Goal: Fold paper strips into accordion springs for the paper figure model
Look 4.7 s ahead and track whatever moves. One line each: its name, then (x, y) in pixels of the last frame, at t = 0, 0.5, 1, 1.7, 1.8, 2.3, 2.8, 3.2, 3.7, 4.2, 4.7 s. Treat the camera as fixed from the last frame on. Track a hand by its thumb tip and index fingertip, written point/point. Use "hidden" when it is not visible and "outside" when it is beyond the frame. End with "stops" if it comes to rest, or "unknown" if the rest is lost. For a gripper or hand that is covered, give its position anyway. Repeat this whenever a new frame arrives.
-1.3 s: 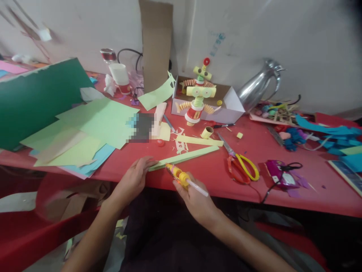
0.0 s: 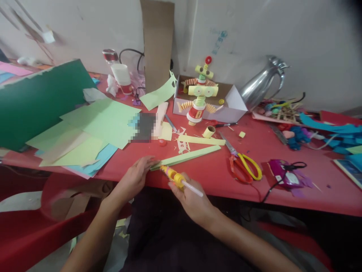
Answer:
yellow hot glue gun: (174, 177) (210, 166) (253, 139) (256, 142) stops
narrow folded light green paper strip: (186, 156) (184, 156) (187, 155) (187, 157) (187, 155) (181, 161) (181, 162) (178, 162) (182, 163) (175, 158) (183, 159)
left hand: (148, 168)/(156, 159) (150, 168)/(157, 160) (160, 175)/(166, 165) (169, 174)/(172, 161) (181, 176)/(181, 160) (169, 182)/(169, 166) (163, 184)/(166, 167) (149, 166)/(151, 162) (162, 158)/(157, 147) (148, 145)/(145, 144) (149, 151)/(153, 141)
right hand: (172, 183)/(175, 186) (203, 172)/(205, 181) (250, 144)/(258, 141) (188, 171)/(185, 160) (189, 170)/(185, 159) (201, 164)/(200, 156) (189, 178)/(184, 164) (192, 158)/(187, 147) (181, 164)/(181, 166) (202, 169)/(208, 175) (210, 164)/(213, 163)

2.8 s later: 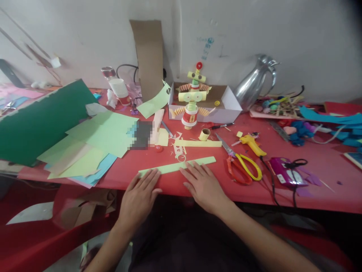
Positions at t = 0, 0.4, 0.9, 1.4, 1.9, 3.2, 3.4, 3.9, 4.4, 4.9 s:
narrow folded light green paper strip: (178, 167) (174, 168) (178, 169) (171, 164) (179, 164) (173, 159) (174, 162) (179, 141) stops
light green paper sheet for folding: (103, 132) (103, 132) (103, 132) (103, 132) (103, 132) (103, 132) (103, 132) (103, 137) (152, 171) (176, 177)
left hand: (161, 190)/(163, 173) (146, 173)/(149, 170) (157, 165)/(152, 155) (143, 154)/(141, 153) (144, 159)/(148, 149) (151, 146)/(153, 146) (139, 144)/(138, 143) (120, 155)/(124, 158) (187, 199)/(188, 183) (164, 191)/(174, 181)
right hand: (185, 183)/(181, 169) (186, 163)/(181, 153) (177, 169)/(177, 172) (197, 173)/(204, 180) (207, 168)/(210, 166) (200, 173)/(199, 173) (204, 175)/(203, 175) (200, 150)/(199, 148) (196, 186)/(184, 182) (214, 186)/(205, 183)

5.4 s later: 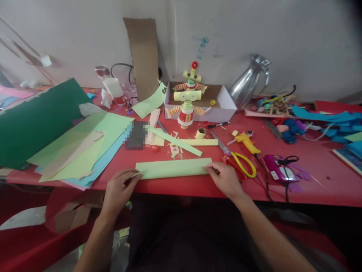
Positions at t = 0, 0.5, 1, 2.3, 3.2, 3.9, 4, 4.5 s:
left hand: (140, 175)/(140, 175) (142, 167)/(140, 172) (142, 166)/(139, 167) (183, 186)/(182, 168) (189, 195)/(189, 178) (166, 190)/(169, 173) (166, 190)/(169, 173) (170, 188)/(173, 171)
right hand: (205, 167)/(205, 170) (201, 164)/(205, 165) (202, 162)/(205, 164) (190, 180)/(184, 170) (199, 189)/(193, 175) (197, 190)/(192, 175) (195, 191)/(192, 174) (193, 186)/(191, 171)

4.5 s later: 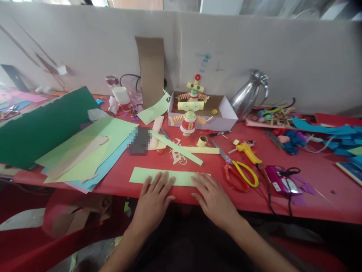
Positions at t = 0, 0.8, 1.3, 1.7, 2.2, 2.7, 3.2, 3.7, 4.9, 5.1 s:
left hand: (171, 195)/(175, 178) (186, 201)/(175, 181) (140, 192)/(133, 181) (171, 193)/(168, 181) (183, 202)/(185, 199) (166, 183)/(169, 181) (157, 167)/(151, 172) (155, 167)/(152, 170) (165, 186)/(164, 171) (163, 188)/(167, 172)
right hand: (194, 194)/(192, 179) (183, 196)/(181, 181) (183, 195)/(181, 181) (183, 195)/(181, 181) (186, 196)/(180, 182) (192, 185)/(190, 185) (194, 172)/(199, 175) (193, 172)/(198, 174) (194, 173)/(198, 177) (196, 179)/(197, 179)

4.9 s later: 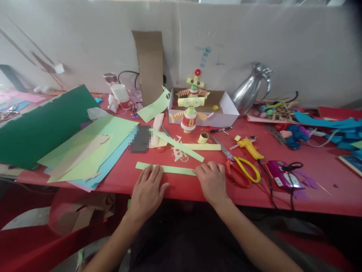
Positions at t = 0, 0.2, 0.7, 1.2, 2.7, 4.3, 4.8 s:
light green paper sheet for folding: (174, 170) (173, 170) (174, 170) (167, 165) (175, 168) (170, 163) (185, 158)
left hand: (167, 182)/(165, 168) (165, 184)/(168, 169) (149, 180)/(151, 164) (192, 171)/(194, 160) (150, 160)/(150, 165) (143, 144)/(137, 145) (157, 134)/(156, 135)
right hand: (196, 170)/(199, 174) (197, 175)/(198, 175) (204, 187)/(200, 173) (204, 187)/(199, 174) (204, 173)/(203, 176) (194, 178)/(194, 183) (206, 172)/(205, 174)

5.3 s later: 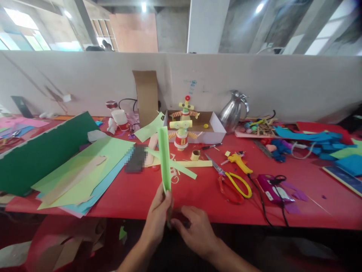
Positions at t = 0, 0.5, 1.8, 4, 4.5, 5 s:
yellow hot glue gun: (238, 161) (238, 161) (237, 159) hidden (207, 190) (187, 202)
light green paper sheet for folding: (166, 166) (183, 188) (171, 191) (175, 188) (172, 189) (176, 188)
left hand: (171, 192)/(174, 188) (163, 190)/(167, 191) (170, 186)/(170, 183) (173, 186)/(173, 186) (151, 195)/(153, 193) (152, 195)/(156, 193)
right hand: (173, 221)/(174, 218) (202, 181)/(202, 180) (240, 166)/(239, 160) unknown

